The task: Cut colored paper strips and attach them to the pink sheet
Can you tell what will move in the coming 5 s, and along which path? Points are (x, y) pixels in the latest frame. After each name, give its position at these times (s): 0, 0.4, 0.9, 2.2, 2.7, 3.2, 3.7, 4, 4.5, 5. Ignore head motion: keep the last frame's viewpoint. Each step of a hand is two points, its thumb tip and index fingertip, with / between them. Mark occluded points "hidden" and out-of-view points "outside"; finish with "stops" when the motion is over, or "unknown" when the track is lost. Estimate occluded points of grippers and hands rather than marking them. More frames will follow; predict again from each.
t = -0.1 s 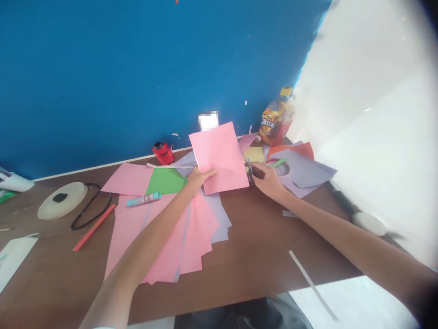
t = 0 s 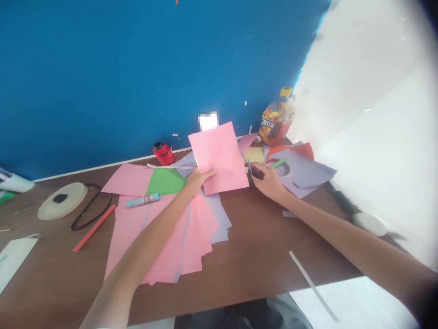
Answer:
pink paper sheet with edge strips: (219, 157) (217, 155) (214, 152) (227, 199) (226, 198) (224, 197) stops
black-handled scissors: (251, 171) (252, 170) (255, 168) (255, 167) (254, 169) (250, 181) (245, 178) (248, 173) (246, 187) (246, 184)
right hand: (250, 175)/(244, 169) (251, 176)/(244, 168) (250, 171)/(248, 165) (253, 172)/(251, 167) (250, 174)/(249, 166) (250, 190)/(239, 176) (248, 184)/(240, 170) (248, 182)/(242, 165) (252, 193)/(240, 185) (253, 191)/(240, 182)

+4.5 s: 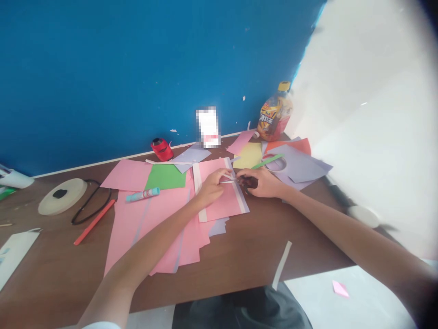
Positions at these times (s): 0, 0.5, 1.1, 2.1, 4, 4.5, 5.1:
pink paper sheet with edge strips: (220, 191) (221, 191) (223, 194) (233, 211) (242, 216) (239, 216) (222, 217)
black-handled scissors: (243, 182) (243, 178) (251, 160) (250, 166) (249, 170) (249, 170) (251, 167)
left hand: (222, 186)/(233, 180) (220, 187)/(235, 177) (227, 187)/(236, 182) (229, 190)/(232, 187) (228, 187)/(227, 183) (235, 188)/(225, 192) (217, 197)/(225, 192)
right hand: (250, 188)/(237, 180) (250, 185)/(237, 177) (250, 168)/(253, 161) (252, 170)/(255, 158) unknown

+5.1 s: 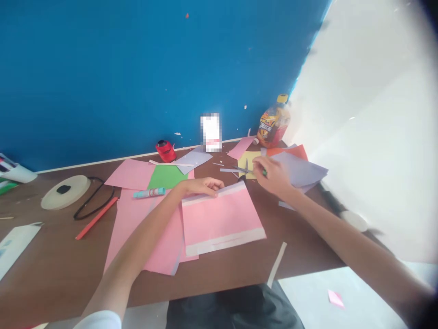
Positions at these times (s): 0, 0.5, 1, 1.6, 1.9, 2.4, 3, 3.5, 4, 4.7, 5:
pink paper sheet with edge strips: (221, 218) (228, 194) (228, 188) (232, 205) (232, 197) (242, 193) (229, 222) (240, 233) (231, 225) stops
left hand: (217, 198)/(225, 194) (215, 182)/(220, 170) (213, 178)/(217, 164) (216, 172)/(219, 163) (219, 174)/(220, 165) (215, 167)/(220, 169) (222, 175)/(227, 173) (239, 185)/(240, 185) (232, 182)/(237, 184) (230, 183)/(234, 181) (231, 184)/(234, 186)
right hand: (255, 166)/(253, 165) (251, 177)/(247, 171) (261, 166)/(254, 160) (248, 175)/(244, 169) (251, 171)/(249, 168) (255, 167)/(258, 165) (238, 185)/(244, 186) (238, 186)/(240, 190) (246, 179)/(245, 182) (268, 170)/(260, 167) (270, 167)/(263, 164)

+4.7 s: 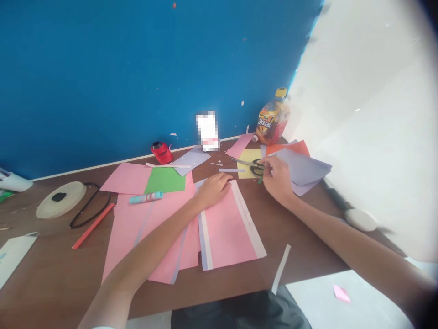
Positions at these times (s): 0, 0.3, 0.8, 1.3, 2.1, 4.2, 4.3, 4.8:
pink paper sheet with edge strips: (229, 225) (229, 227) (222, 232) stops
left hand: (229, 184)/(233, 181) (230, 185)/(233, 186) (232, 185)/(229, 192) (231, 185)/(233, 190) stops
right hand: (269, 169)/(260, 165) (271, 165)/(263, 163) (240, 191)/(229, 183) (242, 189)/(230, 179) (240, 188)/(233, 183) (240, 191)/(229, 182) stops

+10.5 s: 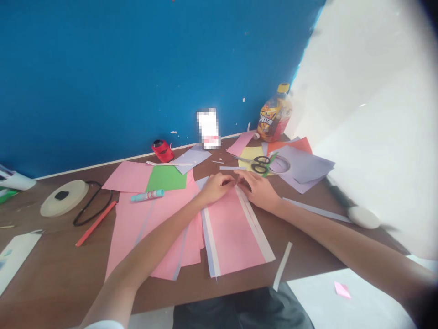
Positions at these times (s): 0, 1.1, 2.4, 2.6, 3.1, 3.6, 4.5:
right hand: (241, 184)/(234, 173) (242, 183)/(233, 167) (245, 181)/(236, 169) (245, 182)/(235, 169) (243, 184)/(234, 169) (243, 184)/(235, 167) (242, 182)/(240, 180)

